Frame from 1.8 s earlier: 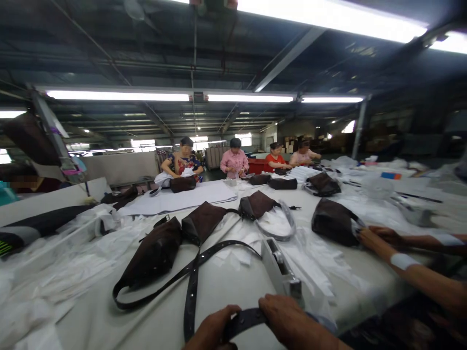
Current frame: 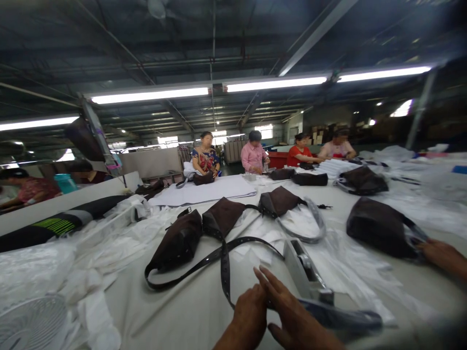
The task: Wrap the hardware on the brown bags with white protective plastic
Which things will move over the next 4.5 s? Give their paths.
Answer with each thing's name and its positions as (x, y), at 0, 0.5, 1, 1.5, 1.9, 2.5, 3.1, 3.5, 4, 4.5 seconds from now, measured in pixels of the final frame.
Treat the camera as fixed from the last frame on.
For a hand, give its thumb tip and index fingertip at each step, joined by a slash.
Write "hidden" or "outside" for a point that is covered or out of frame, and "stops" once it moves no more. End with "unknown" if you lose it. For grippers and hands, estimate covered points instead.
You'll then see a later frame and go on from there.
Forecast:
brown suede bag with black strap: (223, 217) (221, 217) (222, 216) (220, 227) (221, 230) (221, 232) (218, 237) (217, 239) (214, 240) (210, 244)
long translucent plastic sleeve: (341, 319) (329, 312) (324, 167) (290, 242) (315, 242) (303, 248) (306, 264) (298, 260) (299, 263) (291, 278)
left hand: (259, 298)/(267, 289) (260, 298)/(264, 284) (261, 282)/(256, 280) (262, 272)/(263, 272) (255, 275)/(254, 276) (265, 272)/(266, 270) (249, 279)/(239, 286) (249, 276)/(245, 284) (258, 288)/(255, 297) (247, 288)/(246, 275)
right hand: (275, 321)/(263, 278) (294, 268)/(288, 265) (313, 234)/(299, 242) (265, 243)/(265, 243) (283, 239)/(288, 236) (268, 246)/(269, 246) (262, 254)/(265, 254) (261, 270)/(258, 266) (273, 275)/(275, 280) (259, 286)/(257, 294)

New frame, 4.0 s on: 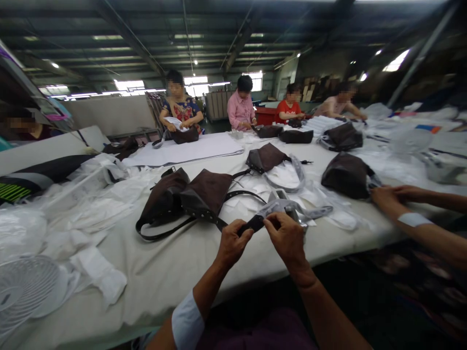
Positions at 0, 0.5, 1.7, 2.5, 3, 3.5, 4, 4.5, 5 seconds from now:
brown suede bag with black strap: (207, 193) (201, 198) (206, 200) (209, 198) (209, 203) (217, 204) (215, 208) (215, 207) (205, 215)
long translucent plastic sleeve: (290, 206) (283, 219) (292, 221) (304, 224) (297, 224) (304, 231) (305, 232) (312, 233) (279, 258)
left hand: (251, 229)/(249, 236) (242, 230)/(240, 220) (241, 242)/(239, 238) (240, 233)/(241, 228) (241, 230)/(239, 230) (237, 225)/(239, 227) (236, 228)/(240, 225) (233, 236)/(238, 238) (207, 256)/(213, 263)
right hand: (265, 218)/(266, 221) (253, 227)/(251, 233) (254, 239)/(257, 239) (258, 237)/(264, 240) (248, 228)/(252, 231) (246, 233)/(249, 232) (238, 233)/(244, 232) (246, 245)/(244, 236) (285, 243)/(282, 246)

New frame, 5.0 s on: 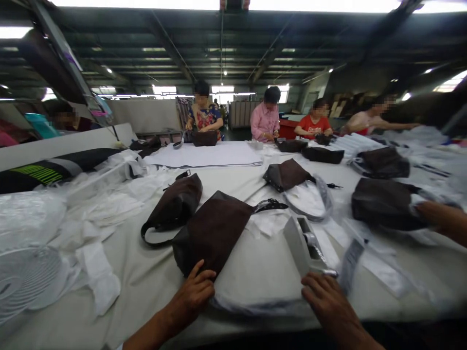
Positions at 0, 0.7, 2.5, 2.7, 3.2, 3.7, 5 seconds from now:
brown suede bag with black strap: (213, 233) (213, 239) hidden hidden hidden (325, 177) (325, 177)
brown suede bag with black strap: (175, 203) (175, 203) (183, 197) (181, 199) (208, 206) (191, 183) (170, 227)
long translucent plastic sleeve: (296, 307) (271, 269) hidden hidden hidden hidden hidden
left hand: (208, 284)/(214, 294) (185, 297)/(192, 301) (172, 196)/(167, 191) (163, 209)/(162, 211) (164, 240)/(161, 231) (137, 234)/(143, 240) (228, 309)/(231, 309)
right hand: (305, 289)/(300, 291) (290, 258)/(292, 259) (218, 203)/(218, 200) (187, 222)/(190, 219) (225, 213)/(224, 213) (234, 173)/(231, 176) (248, 228)/(247, 228)

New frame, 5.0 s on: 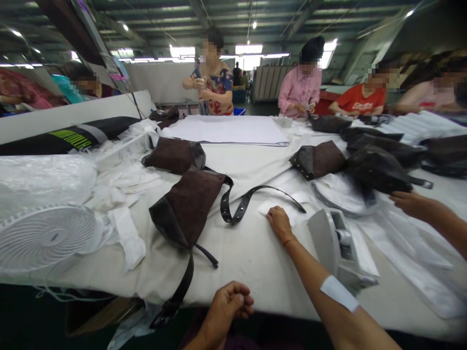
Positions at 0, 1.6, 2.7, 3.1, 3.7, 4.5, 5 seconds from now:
small translucent plastic pouch: (271, 209) (268, 290) (266, 301) (251, 291) (241, 288) (225, 287) (208, 283)
left hand: (245, 294)/(248, 293) (277, 260)/(268, 264) (212, 246)/(213, 248) (212, 254)/(209, 249) (209, 256)/(207, 250) (203, 256)/(203, 252) (186, 255)/(191, 253)

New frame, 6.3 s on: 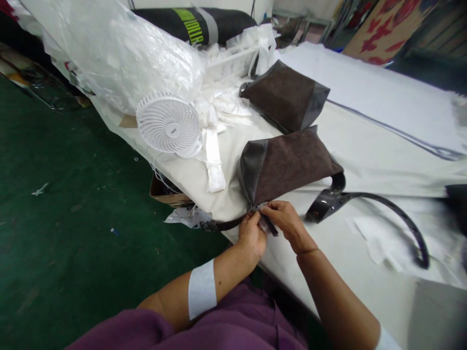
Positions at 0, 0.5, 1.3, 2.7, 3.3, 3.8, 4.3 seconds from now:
small translucent plastic pouch: (271, 227) (267, 219) (261, 214) (270, 224) (256, 222) (254, 213) (254, 215)
left hand: (262, 210)/(259, 209) (263, 206)/(259, 206) (262, 208)/(258, 209) (256, 201)/(255, 207) (249, 197)/(247, 201) (248, 194)/(244, 198) (249, 195)/(247, 199)
right hand: (262, 207)/(266, 214) (267, 202)/(267, 208) (264, 212)/(264, 216) (259, 205)/(259, 206) (249, 201)/(252, 199) (245, 198)/(250, 200) (248, 199)/(254, 198)

